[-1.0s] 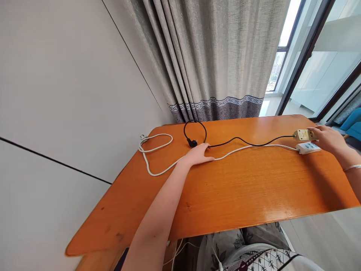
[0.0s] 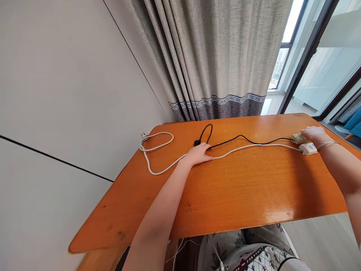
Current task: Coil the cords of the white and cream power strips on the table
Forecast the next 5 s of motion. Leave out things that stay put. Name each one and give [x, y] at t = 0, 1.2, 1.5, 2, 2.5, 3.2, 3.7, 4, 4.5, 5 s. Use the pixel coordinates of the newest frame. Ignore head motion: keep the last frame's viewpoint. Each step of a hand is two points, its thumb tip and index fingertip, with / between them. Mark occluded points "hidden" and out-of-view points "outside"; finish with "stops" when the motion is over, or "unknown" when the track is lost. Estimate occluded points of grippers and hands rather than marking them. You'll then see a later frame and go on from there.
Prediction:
cream power strip with black cord: [299, 139] [283, 148] [262, 151] [255, 157] [253, 159] [251, 160] [245, 157] [245, 154] [234, 158] [224, 154]
white power strip with white cord: [309, 148] [291, 155] [265, 173] [235, 189] [233, 188] [237, 190] [241, 186] [237, 180] [220, 169] [211, 155]
left hand: [213, 158]/[211, 149] [215, 139]/[212, 140] [213, 130]/[213, 139] [226, 135]/[235, 118] [239, 125]/[228, 135] [236, 139]/[227, 146] [235, 154]/[228, 161] [231, 153]/[228, 158] [218, 141]/[215, 146] [188, 118]/[195, 130]
right hand: [304, 132]/[303, 135] [238, 85]/[242, 99] outside/[246, 22] outside outside/[247, 7] outside/[267, 12] [290, 4]/[300, 9] [294, 39]/[300, 40] [297, 70]/[298, 74] [266, 123]/[263, 120]

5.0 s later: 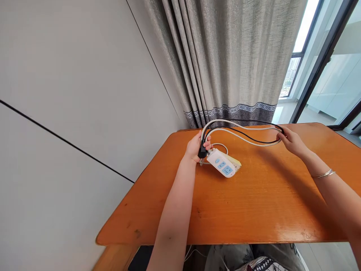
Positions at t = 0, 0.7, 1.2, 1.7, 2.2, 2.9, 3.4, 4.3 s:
white power strip with white cord: [222, 163] [221, 158] [222, 159] [229, 166] [227, 170] [229, 172] [230, 169] [231, 168]
left hand: [202, 128]/[208, 139] [197, 130]/[204, 136] [200, 124]/[211, 138] [199, 133]/[223, 146] [199, 140]/[227, 147] unknown
right hand: [276, 133]/[274, 130] [269, 161]/[267, 156] [255, 174]/[242, 166] [217, 134]/[216, 140] [214, 134]/[205, 125] [219, 139]/[213, 121] [239, 139]/[236, 141] [231, 146]/[223, 133]

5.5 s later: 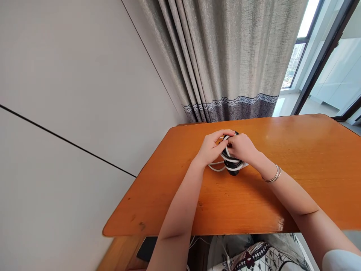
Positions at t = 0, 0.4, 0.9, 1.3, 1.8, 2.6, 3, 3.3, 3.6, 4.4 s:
white power strip with white cord: hidden hidden hidden [245, 158] [250, 159] [259, 168] [260, 157] [255, 164] [257, 162] [257, 169]
left hand: [228, 141]/[235, 136] [226, 139]/[233, 134] [222, 138]/[229, 131] [223, 134]/[228, 132] [240, 149]/[233, 127] [243, 153]/[242, 135] [254, 161]/[249, 138] [246, 156]/[243, 135] [251, 162]/[237, 125] [250, 171]/[237, 124]
right hand: [226, 145]/[226, 146] [226, 140]/[227, 143] [231, 137]/[229, 138] [234, 136]/[235, 135] [236, 136]/[237, 128] [244, 129]/[239, 126] [250, 126]/[243, 119] [249, 126]/[244, 121] [253, 125]/[249, 119] [242, 131]/[239, 129]

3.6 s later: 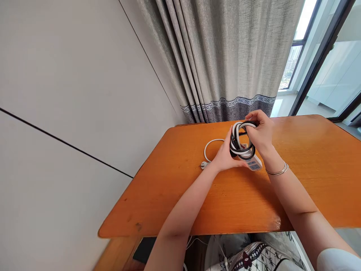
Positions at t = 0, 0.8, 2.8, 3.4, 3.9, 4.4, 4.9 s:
cream power strip with black cord: hidden hidden [241, 159] [219, 166] [214, 166] [215, 167] [187, 163]
white power strip with white cord: [253, 162] [253, 169] [225, 151] [214, 151] [212, 150] [215, 149] [188, 147]
left hand: [247, 162]/[233, 126] [246, 171]/[234, 125] [216, 138]/[215, 133] [214, 145]/[207, 140] [220, 155]/[213, 144] [222, 158]/[211, 141] [193, 152]/[184, 143]
right hand: [249, 126]/[245, 120] [239, 132]/[235, 130] [224, 156]/[226, 150] [212, 151]/[213, 153] [213, 158]/[214, 156] [219, 166]/[220, 162] [221, 159]/[220, 154]

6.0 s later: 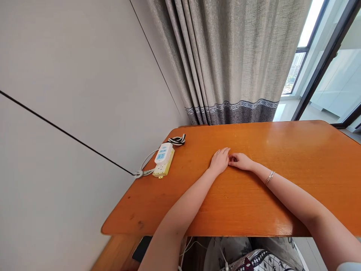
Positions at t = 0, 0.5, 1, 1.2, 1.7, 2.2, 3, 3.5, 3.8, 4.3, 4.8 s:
cream power strip with black cord: [164, 166] [164, 166] [164, 166] [164, 166] [164, 166] [164, 166] [172, 163] [195, 158] [213, 160] [217, 164] [217, 164]
white power strip with white cord: [164, 153] [164, 153] [164, 153] [164, 153] [164, 153] [165, 151] [167, 150] [197, 144] [217, 146] [222, 151] [222, 152]
left hand: [227, 154]/[228, 146] [229, 159]/[231, 151] [229, 159]/[231, 154] [230, 159]/[231, 154] [227, 156]/[228, 150] [176, 147]/[160, 138] [175, 156]/[163, 149] [202, 152]/[195, 137] [220, 156]/[217, 137] [224, 161]/[224, 142] [224, 163]/[224, 145]
right hand: [228, 164]/[227, 162] [240, 169]/[237, 164] [240, 170]/[235, 164] [239, 170]/[235, 164] [240, 170]/[235, 163] [240, 170]/[235, 164] [240, 170]/[235, 163] [240, 168]/[236, 158] [251, 147]/[246, 142] [253, 143]/[245, 145] [250, 146]/[244, 146]

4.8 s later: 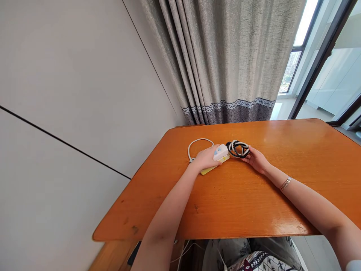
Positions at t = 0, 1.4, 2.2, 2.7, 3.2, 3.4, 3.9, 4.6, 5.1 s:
cream power strip with black cord: [213, 166] [204, 166] [203, 167] [204, 165] [203, 166] [203, 166] [198, 166] [212, 162] [210, 162]
white power strip with white cord: [218, 153] [207, 158] [208, 158] [208, 156] [210, 156] [209, 156] [201, 155] [199, 156] [193, 156]
left hand: [221, 164]/[221, 146] [233, 146]/[235, 141] [235, 147]/[234, 138] [235, 138]/[232, 131] [236, 150]/[238, 143] [231, 157]/[233, 145] [224, 150]/[224, 142] [225, 151]/[221, 143] [208, 137]/[211, 136]
right hand: [247, 146]/[241, 146] [242, 153]/[240, 146] [242, 154]/[244, 143] [244, 150]/[245, 143] [249, 142]/[249, 138] [251, 141]/[252, 141] [264, 143]/[263, 144] [266, 148]/[260, 146] [267, 147]/[262, 145]

